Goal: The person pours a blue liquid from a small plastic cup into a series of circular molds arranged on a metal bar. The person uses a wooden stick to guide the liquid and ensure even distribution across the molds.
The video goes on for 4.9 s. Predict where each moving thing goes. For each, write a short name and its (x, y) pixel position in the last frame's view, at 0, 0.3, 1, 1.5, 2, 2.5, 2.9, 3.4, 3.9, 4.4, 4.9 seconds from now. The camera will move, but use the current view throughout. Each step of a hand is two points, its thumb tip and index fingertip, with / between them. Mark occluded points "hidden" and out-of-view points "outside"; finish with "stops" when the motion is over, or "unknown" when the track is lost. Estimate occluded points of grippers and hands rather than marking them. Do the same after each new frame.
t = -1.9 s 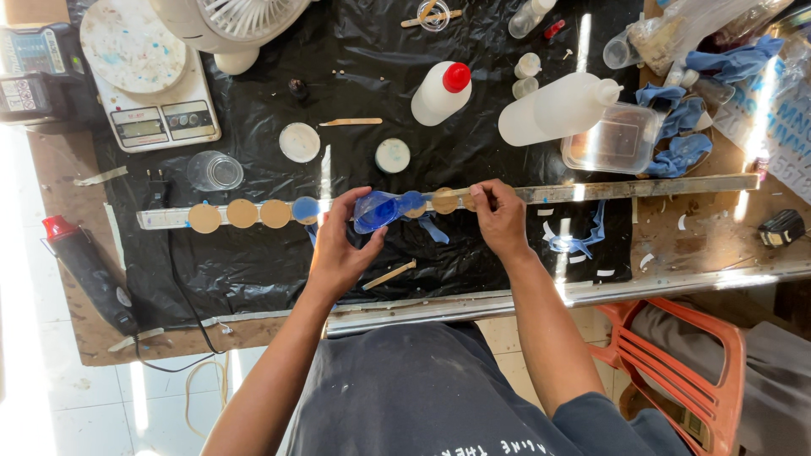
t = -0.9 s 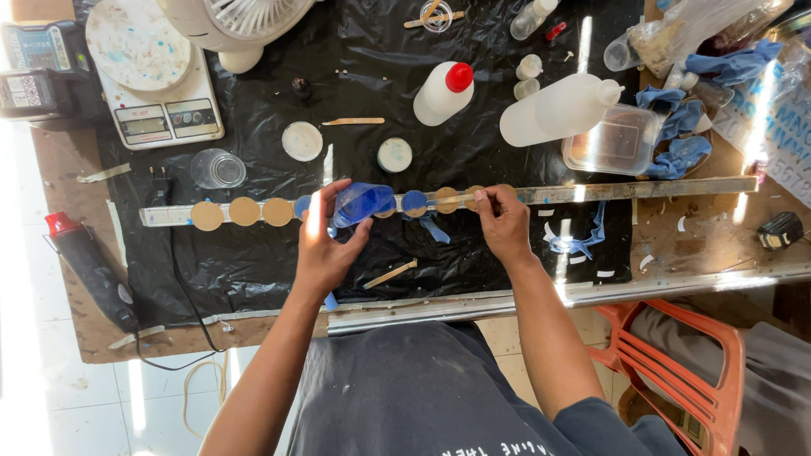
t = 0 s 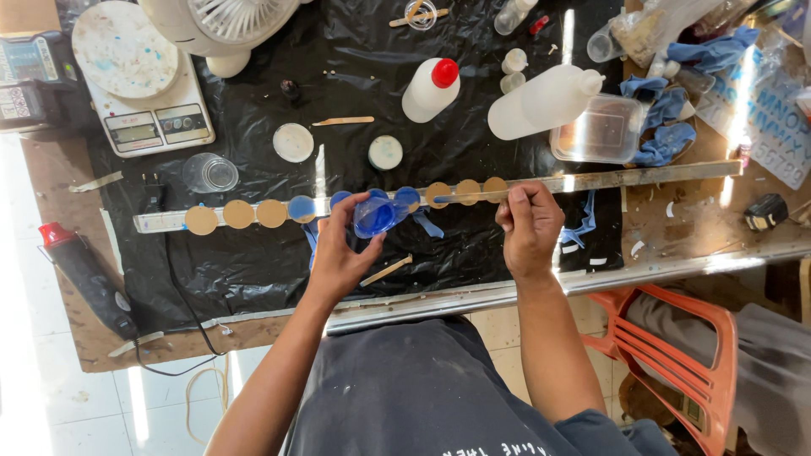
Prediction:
small plastic cup of blue liquid: (376, 214) (364, 207) (409, 221) (429, 215) (412, 200) (407, 199) (407, 200) (406, 200) (407, 200) (403, 200) (400, 202)
wooden stick with blue-stained tip: (474, 198) (468, 209) (457, 218) (466, 206) (477, 182) (468, 178) (468, 178) (469, 176) (464, 183) stops
left hand: (380, 241)/(363, 195) (368, 229)/(351, 183) (410, 249)/(404, 201) (432, 243)/(424, 200) (412, 225)/(402, 181) (406, 222)/(393, 181) (407, 219)/(394, 178) (407, 224)/(394, 182) (407, 220)/(393, 179) (403, 223)/(389, 181) (398, 225)/(386, 182)
right hand: (518, 189)/(505, 198) (515, 202)/(503, 214) (481, 216)/(478, 221) (491, 185)/(488, 204) (507, 169)/(499, 180) (490, 170)/(486, 178) (491, 170)/(488, 179) (491, 170)/(487, 178) (484, 175)/(482, 184) (482, 179)/(478, 187) (485, 183)/(482, 191)

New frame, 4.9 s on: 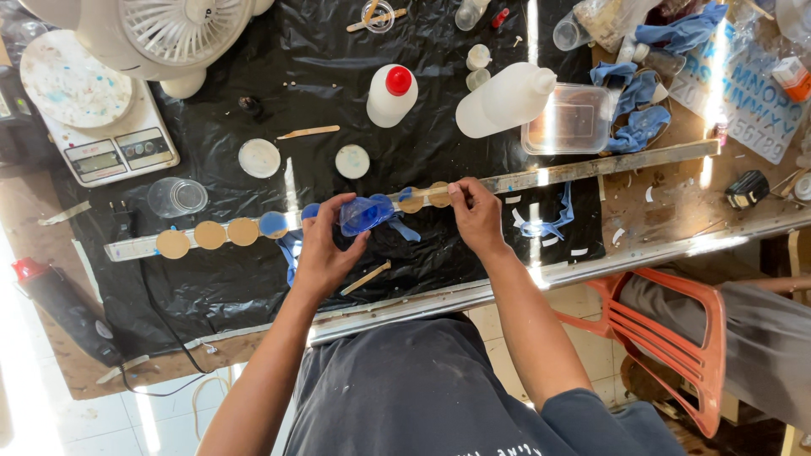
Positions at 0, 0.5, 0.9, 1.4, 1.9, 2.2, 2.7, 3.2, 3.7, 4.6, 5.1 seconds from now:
small plastic cup of blue liquid: (365, 214) (367, 213) (384, 217) (379, 213) (379, 210) (382, 208) (378, 207) stops
wooden stick with blue-stained tip: (431, 191) (440, 187) (423, 209) (437, 204) (441, 193) (442, 193) (440, 192) (442, 190) (437, 187) (444, 191) (445, 191)
left hand: (365, 237)/(349, 195) (366, 236)/(350, 193) (384, 244)/(376, 200) (376, 240)/(365, 196) (378, 233)/(366, 190) (383, 232)/(370, 190) (378, 231)/(364, 189) stops
right hand: (454, 185)/(452, 193) (470, 180)/(465, 188) (437, 206)/(434, 211) (463, 196)/(455, 204) (464, 187)/(461, 192) (464, 189)/(461, 193) (462, 187)/(458, 192) (466, 185)/(462, 192) (462, 183)/(457, 189) (468, 187)/(465, 192) (471, 186)/(467, 192)

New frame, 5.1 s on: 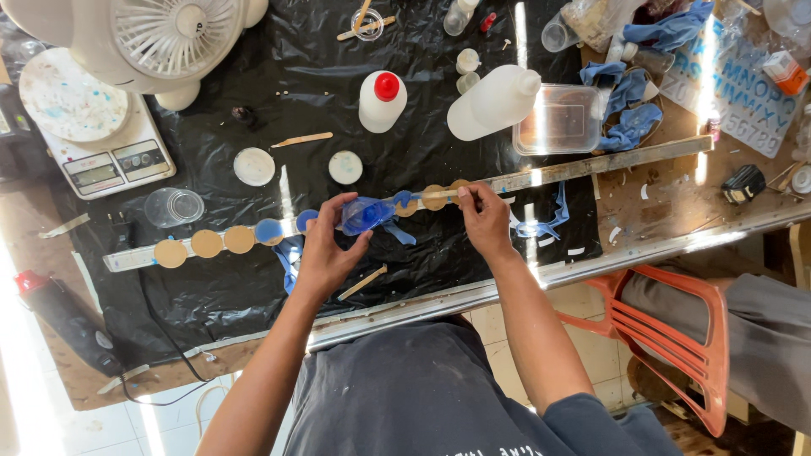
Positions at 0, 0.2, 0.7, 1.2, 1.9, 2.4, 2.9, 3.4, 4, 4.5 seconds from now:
small plastic cup of blue liquid: (366, 215) (366, 213) (355, 208) (319, 198) (313, 209) (314, 210) (324, 210) (377, 216) (390, 216) (378, 208)
wooden stick with blue-stained tip: (438, 194) (434, 200) (434, 197) (431, 197) (421, 202) (408, 206) (418, 202) (441, 209) (432, 210) (438, 198)
left hand: (368, 236)/(353, 196) (368, 236)/(353, 195) (361, 230)/(342, 188) (331, 218)/(300, 174) (324, 228)/(290, 185) (323, 231)/(292, 188) (333, 229)/(303, 187) (380, 240)/(366, 194) (388, 242)/(380, 199) (380, 232)/(364, 190)
right hand: (464, 188)/(460, 194) (454, 194)/(452, 200) (456, 193)/(452, 198) (453, 193)/(450, 197) (441, 198)/(439, 201) (425, 201)/(424, 206) (440, 197)/(436, 200) (476, 203)/(471, 212) (459, 200)/(453, 212) (461, 193)/(459, 197)

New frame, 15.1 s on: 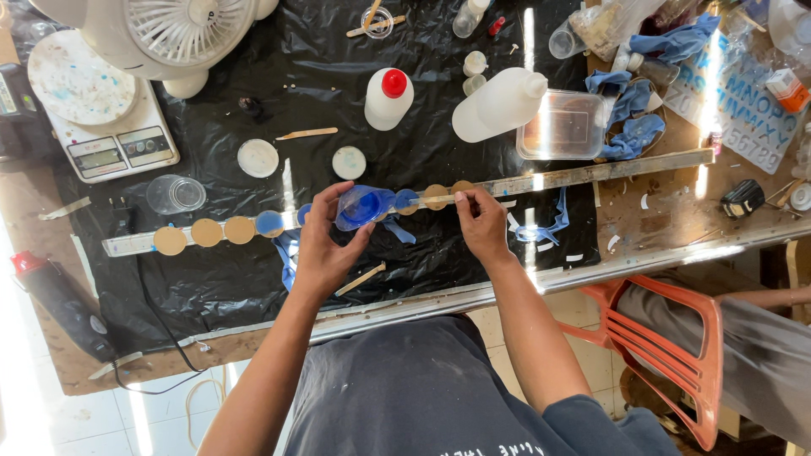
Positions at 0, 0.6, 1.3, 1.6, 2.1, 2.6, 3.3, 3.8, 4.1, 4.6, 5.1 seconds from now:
small plastic cup of blue liquid: (364, 206) (365, 206) (387, 219) (385, 215) (371, 208) (369, 210) (371, 209) (368, 208) (365, 208) (362, 208) (377, 218)
wooden stick with blue-stained tip: (438, 199) (443, 198) (432, 214) (432, 211) (447, 196) (436, 199) (446, 199) (442, 198) (433, 189) (430, 188) (434, 217)
left hand: (372, 226)/(348, 180) (374, 224)/(350, 178) (387, 244)/(380, 196) (385, 242)/(376, 195) (374, 232)/(357, 188) (373, 233)/(356, 190) (375, 233)/(356, 190) (372, 230)/(354, 187) (368, 230)/(347, 187) (365, 228)/(345, 186) (381, 241)/(369, 195)
right hand: (462, 192)/(460, 201) (465, 194)/(464, 200) (451, 210)/(450, 215) (464, 199)/(455, 213) (472, 194)/(467, 201) (450, 201)/(451, 203) (472, 197)/(469, 203) (466, 194)/(463, 202) (457, 184)/(453, 194) (453, 183)/(450, 193) (470, 208)/(463, 219)

